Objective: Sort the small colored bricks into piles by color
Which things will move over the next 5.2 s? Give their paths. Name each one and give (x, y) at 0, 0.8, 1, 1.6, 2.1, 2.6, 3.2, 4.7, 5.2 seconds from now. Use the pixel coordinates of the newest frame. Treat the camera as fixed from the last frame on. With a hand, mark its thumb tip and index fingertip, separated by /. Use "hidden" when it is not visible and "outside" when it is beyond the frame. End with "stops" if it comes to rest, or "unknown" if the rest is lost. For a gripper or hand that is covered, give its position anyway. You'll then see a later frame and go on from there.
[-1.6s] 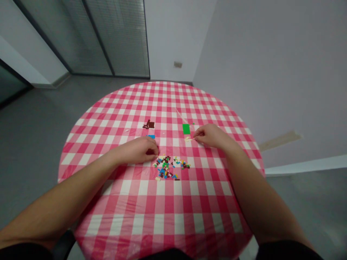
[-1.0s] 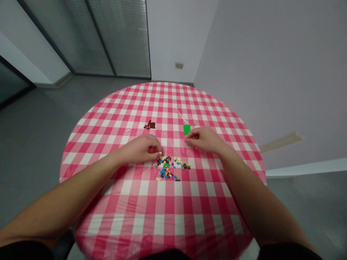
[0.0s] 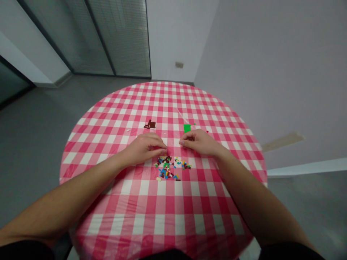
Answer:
small beige brick: (180, 143) (188, 142) (188, 143) hidden hidden hidden hidden hidden hidden
left hand: (166, 149)/(168, 151) (166, 151)/(168, 154) (166, 151)/(168, 154) (164, 157)/(165, 160) (163, 157)/(163, 161) (165, 154)/(164, 157) stops
right hand: (180, 143)/(181, 147) (191, 143)/(194, 146) (192, 142)/(194, 144) (187, 141)/(193, 143) (183, 144)/(187, 146) (180, 145)/(183, 148) stops

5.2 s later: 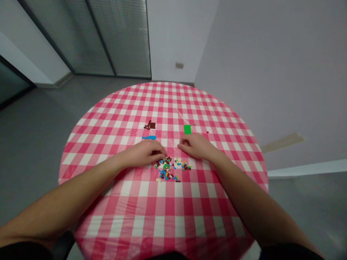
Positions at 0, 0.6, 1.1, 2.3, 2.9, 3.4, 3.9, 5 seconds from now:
small blue brick: (165, 157) (159, 144) hidden hidden (162, 145) (153, 149) (150, 145) (150, 145)
left hand: (164, 156)/(166, 159) (157, 143)/(159, 146) (152, 152)/(155, 153) (168, 150)/(165, 155) (160, 146)/(163, 148) (148, 152)/(152, 154) (151, 139)/(153, 140) (139, 130)/(136, 129)
right hand: (179, 145)/(183, 148) (180, 145)/(184, 148) (180, 145)/(184, 148) (169, 151)/(165, 149) (183, 143)/(180, 144) (196, 142)/(194, 144) (195, 127)/(196, 130) (176, 150)/(174, 152)

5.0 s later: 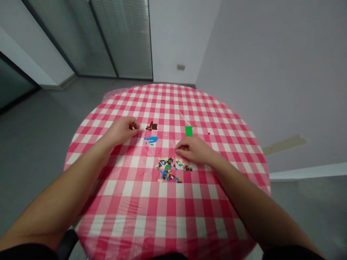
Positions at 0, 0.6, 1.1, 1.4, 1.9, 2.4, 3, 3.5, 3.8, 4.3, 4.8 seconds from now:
small brown brick: hidden (170, 159) (171, 160) (170, 150) (168, 149) (150, 129) (149, 130) (149, 130) hidden hidden hidden
left hand: (141, 131)/(138, 130) (141, 133)/(141, 133) (142, 129)/(143, 129) (161, 144)/(162, 143) (168, 150)/(168, 153) (150, 129)/(149, 132) (148, 130)/(147, 134) (149, 130)/(148, 135) (157, 140)/(157, 142) (160, 158)/(163, 160) (164, 159)/(166, 162)
right hand: (177, 151)/(175, 153) (171, 158)/(168, 160) (175, 163)/(173, 165) (171, 153)/(172, 152) (167, 151)/(174, 149) (168, 150)/(172, 148) (168, 156)/(164, 157) (168, 158)/(164, 160) (190, 138)/(184, 138) (198, 144)/(193, 145) (191, 141)/(189, 144)

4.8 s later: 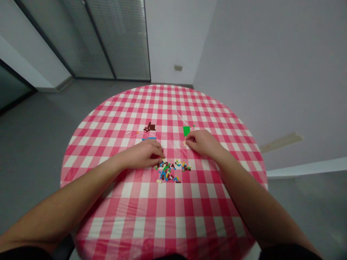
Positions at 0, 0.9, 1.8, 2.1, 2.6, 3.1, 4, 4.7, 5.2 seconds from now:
small beige brick: (164, 159) (167, 150) (176, 149) (186, 148) (185, 149) (191, 150) (187, 143) hidden hidden
left hand: (163, 160)/(165, 163) (166, 151)/(163, 153) (166, 152)/(163, 154) (165, 154)/(163, 155) (164, 153)/(162, 155) (164, 153)/(161, 155) (165, 156)/(165, 159) (165, 157)/(167, 160) (166, 157)/(167, 161)
right hand: (189, 141)/(188, 144) (173, 152)/(168, 151) (179, 150)/(176, 152) (190, 149)/(190, 152) (188, 151)/(188, 152) (196, 149)/(197, 151) (190, 142)/(192, 146) (184, 164)/(182, 165) (186, 169)/(183, 167)

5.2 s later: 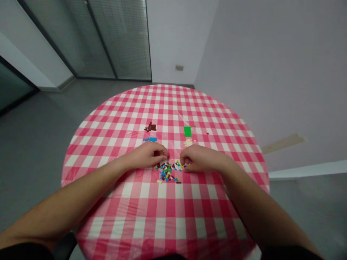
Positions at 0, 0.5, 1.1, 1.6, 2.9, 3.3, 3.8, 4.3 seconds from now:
right hand: (187, 170)/(184, 167) (188, 160)/(183, 162) (183, 158)/(179, 160) (181, 160)/(176, 162) (181, 160)/(176, 162) (179, 159)/(174, 162) stops

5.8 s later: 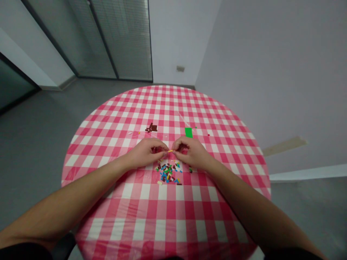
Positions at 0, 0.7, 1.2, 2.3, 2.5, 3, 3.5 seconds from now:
small orange brick: (170, 151) (169, 152) (168, 153) (139, 133) stops
left hand: (166, 153)/(168, 154) (166, 152)/(168, 155) (166, 153)/(167, 157) (139, 133)/(135, 136) stops
right hand: (175, 153)/(175, 152) (174, 148)/(173, 147) (169, 155)/(169, 155) (175, 148)/(172, 148) (174, 154)/(171, 156) (176, 161)/(176, 166) (177, 161)/(178, 166)

